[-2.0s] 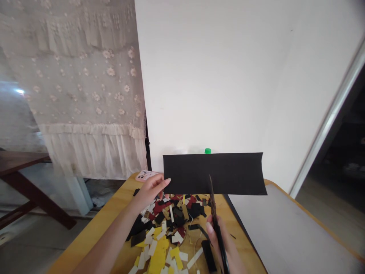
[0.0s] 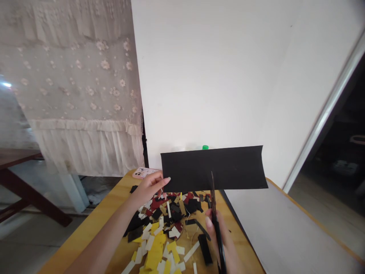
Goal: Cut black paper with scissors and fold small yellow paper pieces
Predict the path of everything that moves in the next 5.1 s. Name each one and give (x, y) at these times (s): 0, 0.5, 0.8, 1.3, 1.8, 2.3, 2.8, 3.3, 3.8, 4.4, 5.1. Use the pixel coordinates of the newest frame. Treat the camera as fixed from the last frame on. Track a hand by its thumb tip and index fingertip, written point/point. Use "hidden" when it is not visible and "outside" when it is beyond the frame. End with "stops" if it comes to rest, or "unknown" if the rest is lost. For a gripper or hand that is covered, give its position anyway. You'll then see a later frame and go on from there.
right hand: (209, 216)/(204, 213) (209, 217)/(203, 215) (208, 216)/(204, 214) (208, 216)/(203, 214) (207, 215)/(204, 214) (207, 216)/(203, 213) (206, 215)/(202, 215) (206, 215)/(203, 213) (207, 215)/(203, 214) (208, 213)/(203, 216) (207, 214)/(204, 222)

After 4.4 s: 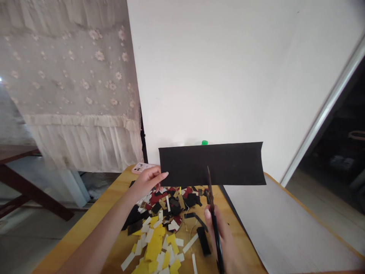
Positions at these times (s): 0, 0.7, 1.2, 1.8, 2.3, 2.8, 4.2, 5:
black-handled scissors: (212, 207) (212, 206) (212, 208) (213, 206) (211, 206) (212, 204) (214, 202) (219, 204)
black paper sheet: (212, 164) (211, 164) (210, 166) (211, 164) (209, 166) (209, 172) (211, 172) (212, 175)
left hand: (171, 173)/(158, 181) (170, 173)/(158, 182) (171, 174)/(159, 182) (169, 173)/(158, 181) (171, 174)/(160, 183) (173, 179)/(163, 186) (176, 180)/(165, 187) (179, 186)/(167, 191)
right hand: (207, 208)/(201, 210) (206, 208)/(203, 215) (204, 208)/(205, 222) (202, 210)/(203, 220) (202, 208)/(198, 214) (205, 204)/(200, 212) (206, 204)/(201, 210) (208, 201)/(207, 212)

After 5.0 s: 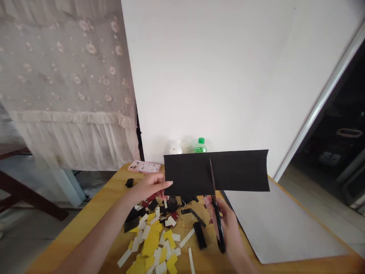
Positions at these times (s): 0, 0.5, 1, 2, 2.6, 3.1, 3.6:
black paper sheet: (208, 172) (207, 172) (201, 169) (190, 179) (191, 179) (189, 178) (188, 181)
black paper piece: hidden hidden hidden (243, 176) (239, 173) (236, 173) (232, 174)
left hand: (175, 183)/(164, 188) (175, 182)/(164, 187) (174, 181)/(162, 186) (175, 189)/(166, 192) (177, 190)/(167, 193) (177, 189)/(166, 193) (178, 193)/(167, 195)
right hand: (204, 197)/(204, 208) (202, 197)/(203, 208) (205, 199)/(201, 198) (204, 201)/(205, 207) (204, 200)/(206, 205) (208, 198)/(204, 200) (206, 199)/(204, 205)

